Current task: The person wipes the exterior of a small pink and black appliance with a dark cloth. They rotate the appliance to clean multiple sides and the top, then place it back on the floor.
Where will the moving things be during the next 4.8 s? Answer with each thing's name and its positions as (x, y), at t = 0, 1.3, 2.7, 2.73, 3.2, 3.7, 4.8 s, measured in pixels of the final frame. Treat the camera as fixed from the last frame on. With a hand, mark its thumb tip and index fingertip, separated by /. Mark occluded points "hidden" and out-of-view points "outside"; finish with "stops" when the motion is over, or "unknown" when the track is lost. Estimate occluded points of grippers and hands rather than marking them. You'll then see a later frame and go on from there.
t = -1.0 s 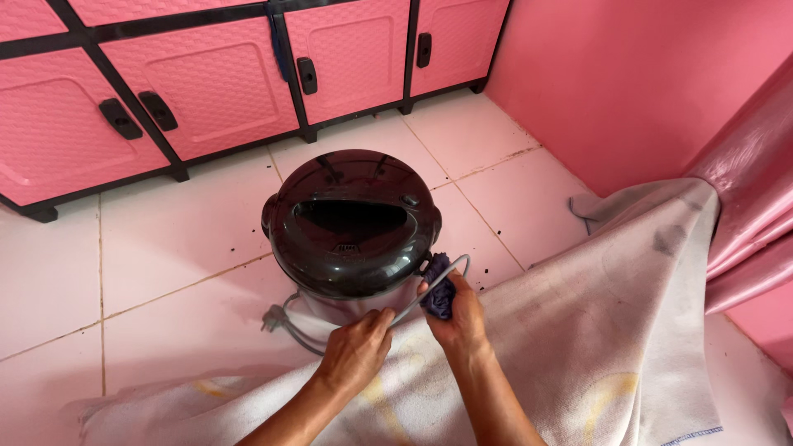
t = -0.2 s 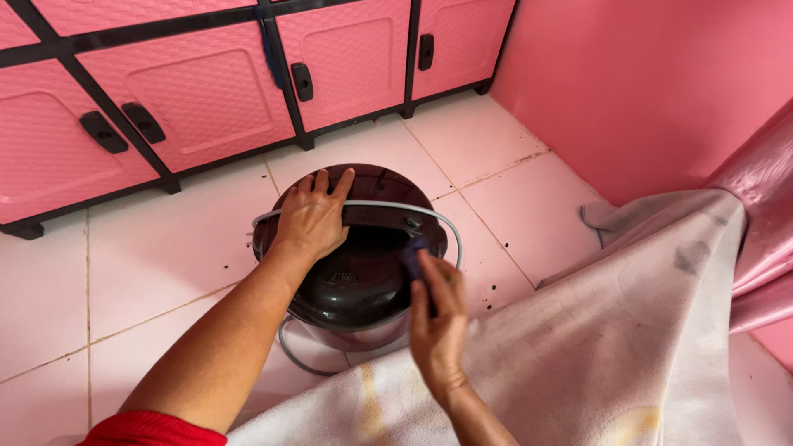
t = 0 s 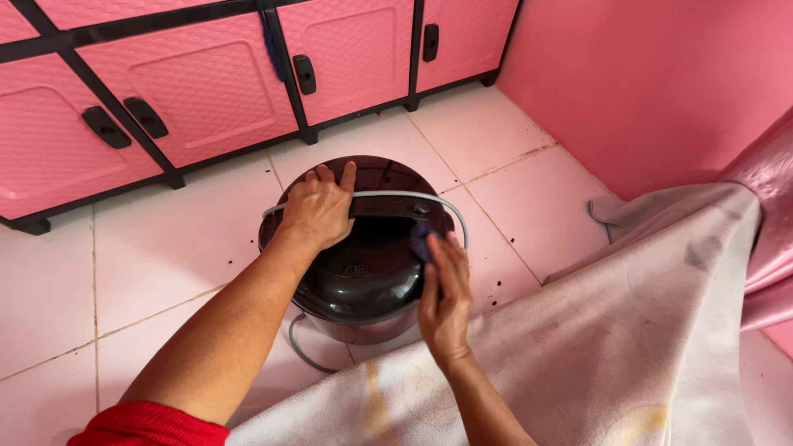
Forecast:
pink and black rice cooker: (359, 250) (371, 242) (368, 231) (369, 230) (370, 229) (362, 232) (359, 232)
dark blue cloth: (423, 242) (413, 229) (433, 214) (430, 217) (421, 230) (423, 220) (344, 240)
grey power cord: (382, 193) (349, 187) (325, 174) (326, 174) (322, 174) (319, 190) (326, 224)
left hand: (350, 223)/(344, 162) (361, 228)/(316, 172) (321, 211)/(311, 185) (321, 211)/(311, 185) (319, 211)/(310, 185) (320, 233)/(314, 209) (343, 196)/(340, 172)
right hand: (427, 258)/(422, 230) (418, 243)/(407, 225) (433, 237)/(428, 215) (424, 243)/(417, 221) (425, 249)/(414, 234) (423, 247)/(418, 228) (373, 263)/(350, 250)

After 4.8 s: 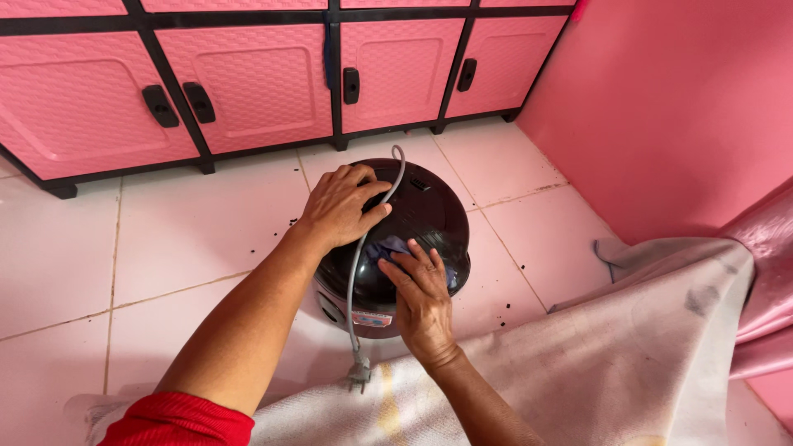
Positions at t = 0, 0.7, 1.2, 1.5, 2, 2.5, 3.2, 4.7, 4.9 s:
pink and black rice cooker: (389, 245) (379, 251) (378, 249) (378, 256) (374, 262) (374, 262) (378, 256) (368, 245) (368, 244)
dark blue cloth: (387, 249) (440, 216) (354, 295) (432, 226) (444, 210) (419, 213) (358, 278) (451, 239) (416, 321)
grey power cord: (365, 233) (380, 237) (382, 230) (376, 211) (382, 214) (380, 214) (386, 209) (365, 201) (366, 201)
left hand: (386, 209)/(384, 187) (384, 214)/(367, 199) (392, 212)/(371, 201) (390, 221)/(369, 213) (379, 209)/(363, 217) (377, 209)/(363, 226) (385, 214)/(368, 218) (381, 206)/(352, 212) (382, 205)/(352, 214)
right hand: (411, 274)/(392, 259) (443, 248)/(435, 229) (385, 315)/(363, 298) (457, 242)/(443, 225) (457, 223)/(448, 208) (429, 227)/(417, 215) (376, 296)/(355, 281) (453, 258)/(453, 241) (430, 304)/(428, 292)

